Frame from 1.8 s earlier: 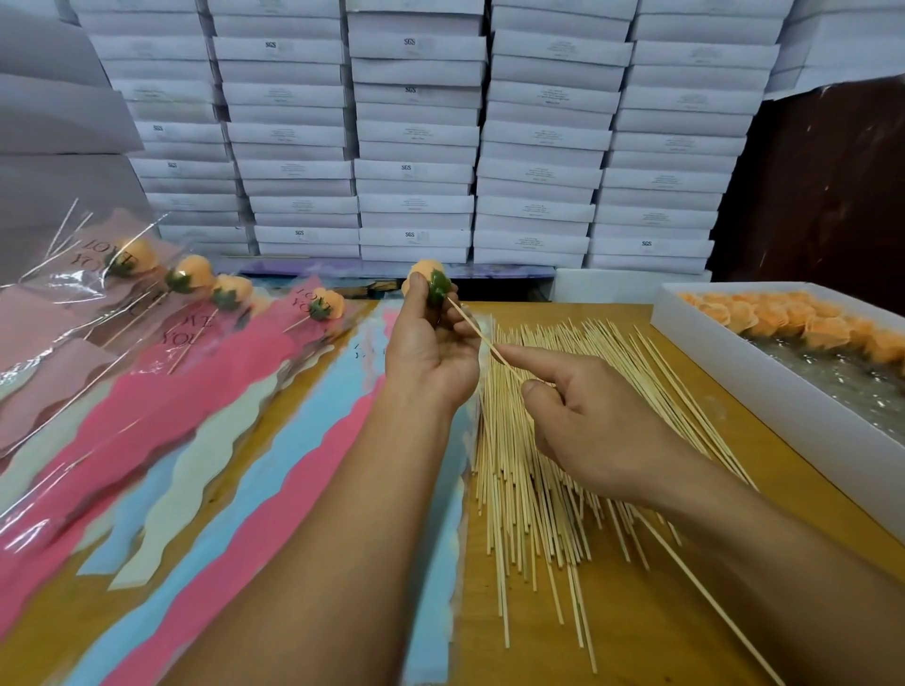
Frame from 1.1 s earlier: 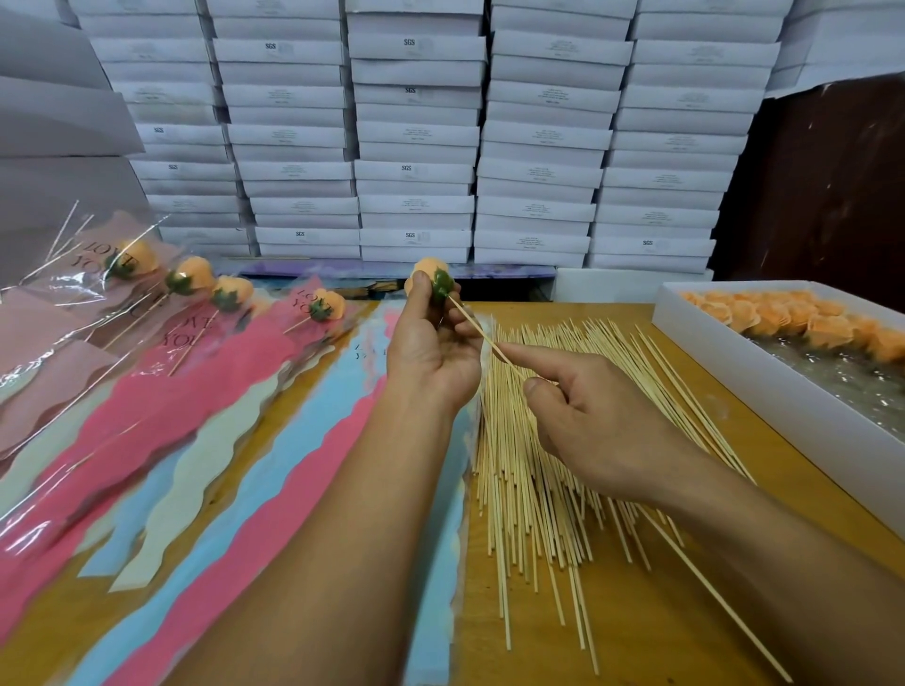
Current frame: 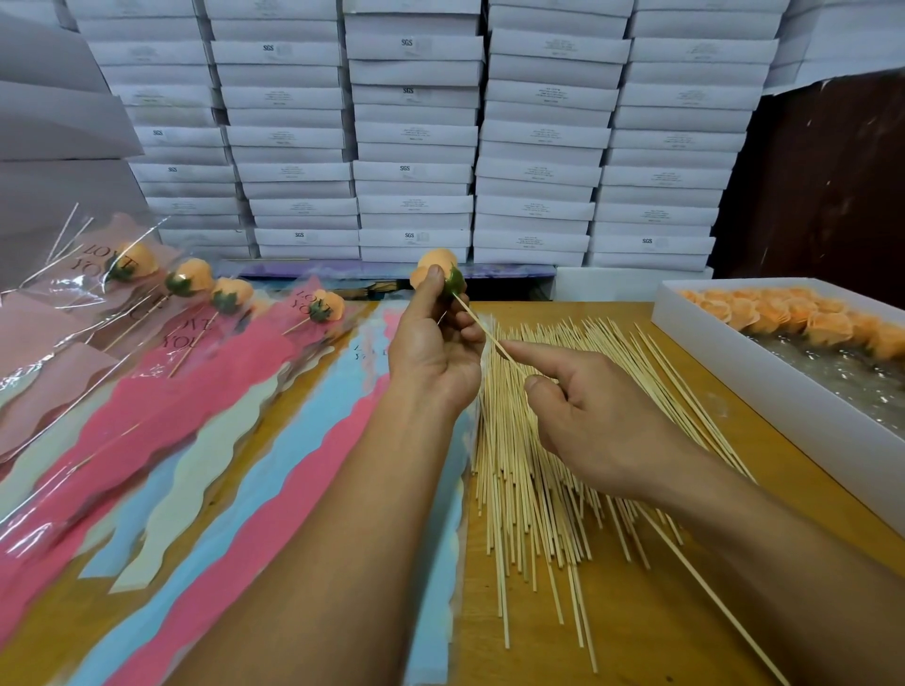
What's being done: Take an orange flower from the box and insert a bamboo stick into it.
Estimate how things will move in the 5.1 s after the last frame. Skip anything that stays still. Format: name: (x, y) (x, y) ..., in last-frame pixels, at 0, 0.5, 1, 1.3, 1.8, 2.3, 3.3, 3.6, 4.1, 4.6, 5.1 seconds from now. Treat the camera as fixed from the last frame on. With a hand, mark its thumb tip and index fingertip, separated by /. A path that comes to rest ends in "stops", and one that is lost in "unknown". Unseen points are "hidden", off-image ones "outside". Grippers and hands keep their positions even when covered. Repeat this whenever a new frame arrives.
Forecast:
orange flower head: (438, 273) (433, 274) (535, 256) (513, 211) (510, 201) (519, 211) (526, 281) (532, 291) (531, 282) (533, 286) (542, 294)
bamboo stick: (628, 495) (626, 495) (494, 494) (579, 440) (606, 413) (613, 410) (616, 446) (618, 466) (623, 471) (619, 476) (611, 471)
left hand: (450, 272)/(463, 285) (442, 272)/(460, 287) (532, 270)/(546, 284) (519, 224)/(557, 240) (505, 205)/(538, 222) (518, 216)/(546, 229) (482, 258)/(525, 294) (533, 250)/(516, 233) (558, 312)/(554, 259) (560, 280)/(505, 224) (405, 366)/(389, 328)
right hand: (525, 369)/(489, 324) (524, 370)/(487, 328) (532, 335)/(534, 375) (553, 337)/(514, 356) (570, 303)/(512, 343) (573, 300)/(527, 353) (559, 332)/(532, 370) (552, 335)/(524, 369) (560, 336)/(527, 367) (561, 335)/(527, 362) (564, 358)/(530, 374)

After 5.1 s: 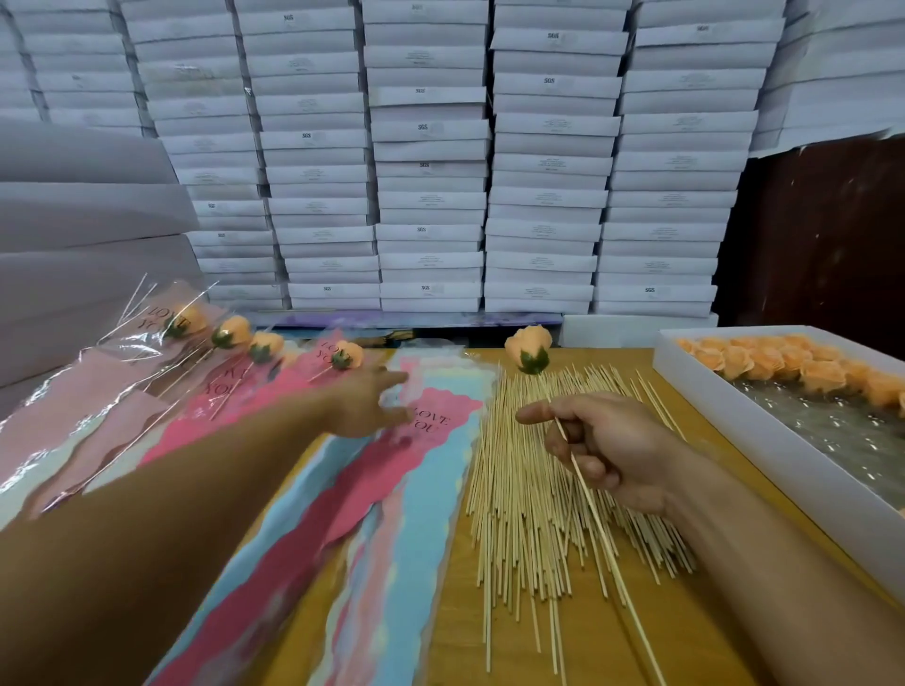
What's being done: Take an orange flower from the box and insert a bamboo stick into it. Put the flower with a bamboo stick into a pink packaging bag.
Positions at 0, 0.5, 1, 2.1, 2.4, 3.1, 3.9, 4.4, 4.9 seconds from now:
orange flower head: (529, 349) (514, 365) (545, 338) (507, 383) (495, 380) (501, 366) (574, 249) (582, 211) (514, 263)
bamboo stick: (593, 512) (600, 519) (557, 502) (600, 529) (601, 529) (630, 533) (605, 379) (551, 305) (516, 393)
pink packaging bag: (322, 521) (335, 531) (356, 554) (522, 578) (501, 576) (547, 579) (452, 612) (489, 641) (518, 621)
left hand: (413, 412)/(401, 376) (432, 434)/(421, 416) (482, 410)/(450, 432) (494, 441)/(487, 412) (480, 424)/(481, 407) (479, 401)/(485, 391) (475, 411)/(483, 422) (496, 448)/(499, 466) (490, 426)/(500, 446)
right hand: (550, 407)/(519, 420) (542, 413)/(514, 429) (538, 396)/(525, 417) (530, 433)/(515, 457) (528, 435)/(515, 463) (541, 420)/(531, 441) (582, 286)/(565, 295) (572, 262)/(551, 263) (514, 311)/(500, 318)

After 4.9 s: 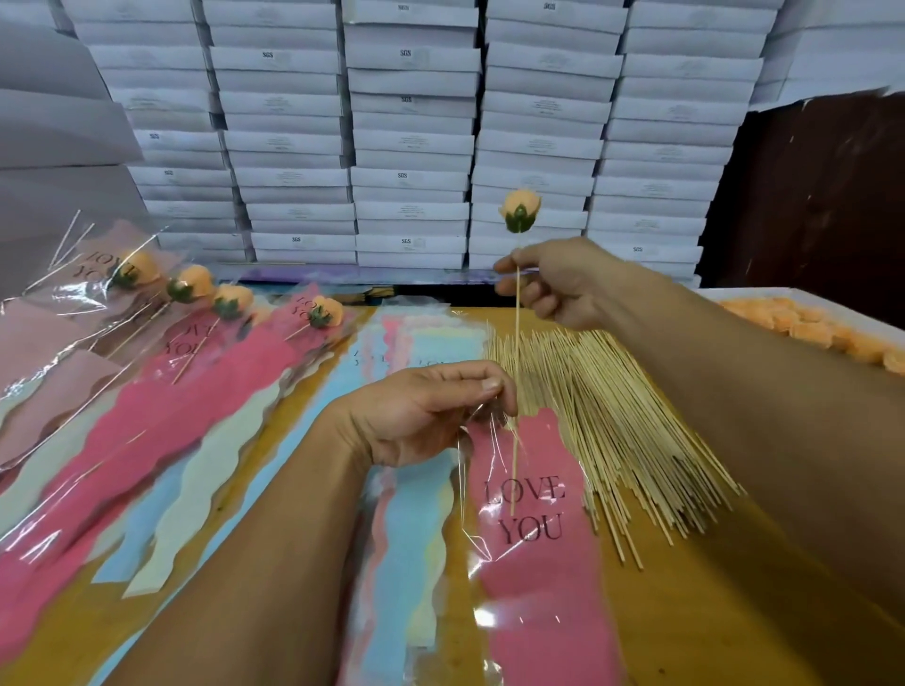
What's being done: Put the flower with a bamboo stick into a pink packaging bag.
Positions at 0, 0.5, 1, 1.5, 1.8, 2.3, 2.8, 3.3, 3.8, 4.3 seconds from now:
orange flower head: (520, 211) (516, 269) (547, 311) (524, 361) (517, 409) (493, 381) (501, 341) (505, 294) (213, 176) (115, 250)
bamboo stick: (518, 354) (485, 436) (504, 478) (515, 490) (499, 530) (503, 486) (500, 422) (483, 357) hidden hidden
pink packaging bag: (544, 594) (493, 571) (505, 600) (520, 580) (495, 577) (528, 536) (515, 509) (431, 496) (10, 379) (6, 434)
left hand: (502, 389)/(515, 410) (486, 351)/(505, 365) (512, 386)/(523, 399) (512, 358)/(506, 373) (508, 351)/(485, 365) (475, 312)/(455, 332) (462, 286)/(410, 293) (462, 431)/(446, 413) (113, 256)/(134, 255) (38, 345)/outside
right hand: (517, 265)/(502, 272) (488, 334)/(470, 344) (548, 299)/(528, 301) (516, 333)/(515, 346) (531, 302)/(504, 345) (492, 386)/(481, 412) (488, 414)/(488, 421) (510, 345)/(493, 371) (507, 363)/(490, 376) (503, 368)/(489, 377)

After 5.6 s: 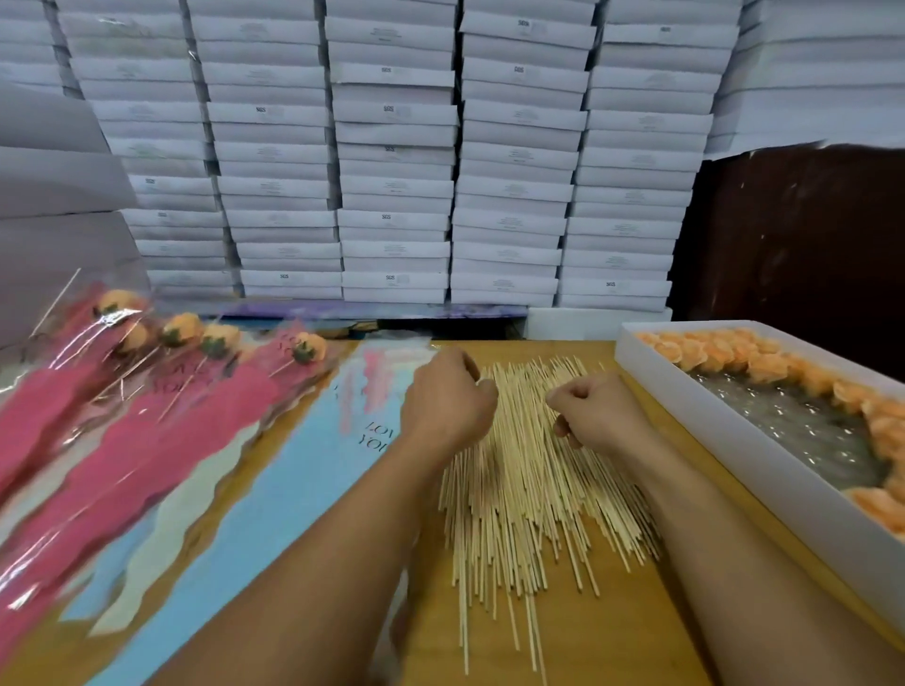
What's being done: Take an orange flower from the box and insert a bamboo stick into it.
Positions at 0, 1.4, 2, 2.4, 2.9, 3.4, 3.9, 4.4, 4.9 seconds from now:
orange flower head: hidden hidden (662, 323) (576, 348) (490, 374) (489, 371) (490, 371) (463, 333) (438, 319)
bamboo stick: hidden hidden hidden hidden hidden hidden (551, 450) (597, 478) (563, 496)
left hand: (487, 378)/(475, 377) (525, 407)/(515, 405) (528, 411)/(518, 412) (553, 395)/(522, 362) (503, 382)/(503, 389) (501, 385)/(498, 392) (501, 383)/(501, 390) (478, 344)/(486, 359) (445, 316)/(463, 327)
right hand: (550, 391)/(545, 409) (655, 349)/(673, 361) (678, 332)/(677, 333) (585, 341)/(593, 346) (552, 399)/(567, 411) (557, 403)/(553, 402) (551, 388)/(547, 395) (519, 371)/(504, 375) (486, 377)/(461, 338)

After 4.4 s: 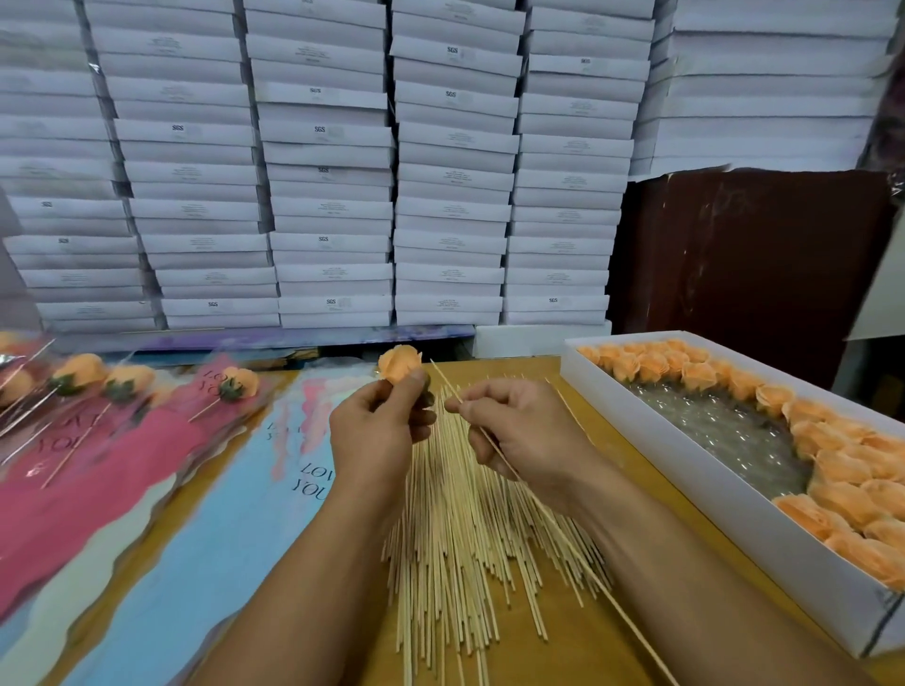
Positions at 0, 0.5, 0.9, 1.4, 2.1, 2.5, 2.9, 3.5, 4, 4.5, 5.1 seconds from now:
orange flower head: (400, 365) (370, 353) (373, 350) (374, 352) (373, 351) (373, 351) (373, 351) (372, 351) (372, 351) (367, 330) (368, 325)
bamboo stick: (544, 512) (507, 542) (514, 537) (515, 537) (525, 537) (529, 537) (528, 538) (536, 537) (536, 537) (544, 535) (538, 527)
left hand: (417, 375)/(426, 390) (378, 349)/(398, 359) (386, 351)/(399, 359) (389, 352)/(400, 361) (388, 352)/(401, 362) (388, 352)/(401, 361) (388, 352)/(401, 362) (386, 353)/(400, 364) (386, 352)/(403, 363) (381, 332)/(399, 341) (388, 337)/(403, 342)
right hand: (459, 402)/(444, 408) (422, 414)/(390, 377) (423, 419)/(392, 360) (426, 418)/(395, 362) (430, 424)/(395, 369) (432, 422)/(398, 369) (431, 421)/(397, 370) (432, 426)/(398, 376) (431, 421)/(399, 370) (437, 407)/(402, 353) (433, 402)/(400, 350)

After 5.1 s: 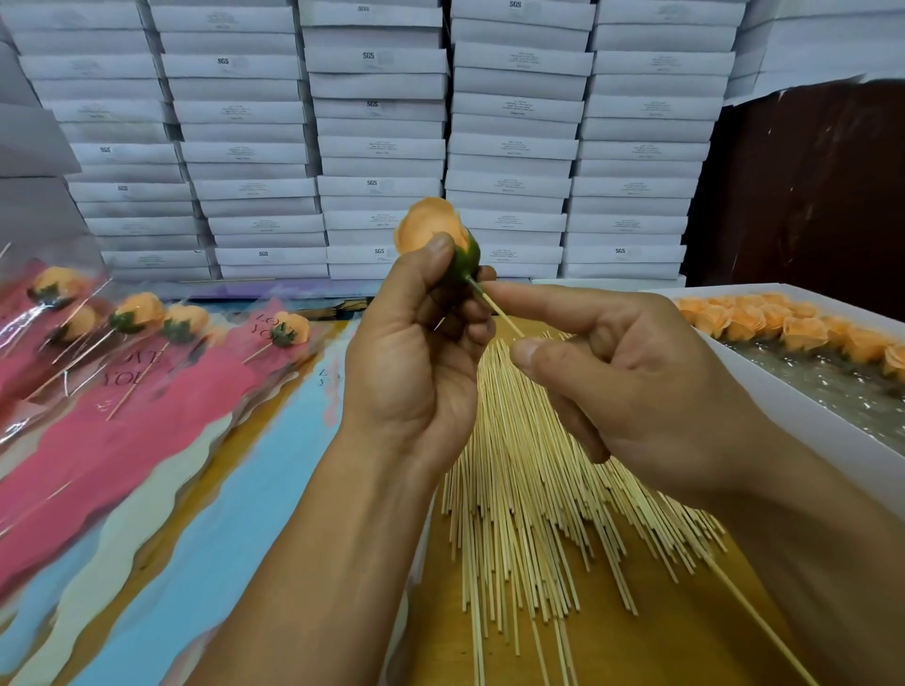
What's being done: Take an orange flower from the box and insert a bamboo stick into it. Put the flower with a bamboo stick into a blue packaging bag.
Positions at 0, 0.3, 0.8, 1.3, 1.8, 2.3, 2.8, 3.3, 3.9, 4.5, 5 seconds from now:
orange flower head: (437, 238) (441, 256) (488, 270) (502, 282) (501, 288) (494, 296) (505, 279) (481, 315) (490, 326) (515, 317) (554, 245)
bamboo stick: (651, 488) (625, 491) (653, 486) (640, 484) (656, 485) (642, 490) (596, 489) (661, 508) (656, 525) (662, 506) (546, 368)
blue packaging bag: (233, 537) (233, 537) (233, 537) (233, 537) (233, 537) (221, 583) hidden hidden (605, 683) outside outside
left hand: (461, 253)/(478, 261) (456, 273)/(466, 280) (480, 298)/(477, 322) (461, 393)/(444, 403) (380, 399)/(364, 351) (372, 397)/(379, 373) (487, 366)/(497, 338) (474, 356)/(466, 364) (466, 411)/(467, 368) (461, 432)/(460, 429) (461, 442)/(476, 460)
right hand: (515, 334)/(476, 269) (500, 354)/(467, 289) (530, 331)/(519, 357) (540, 338)/(522, 358) (541, 341)/(523, 359) (534, 350)/(519, 369) (523, 355)/(517, 370) (519, 381)/(520, 399) (528, 386)/(522, 405) (542, 368)/(536, 387) (544, 282)/(535, 284)

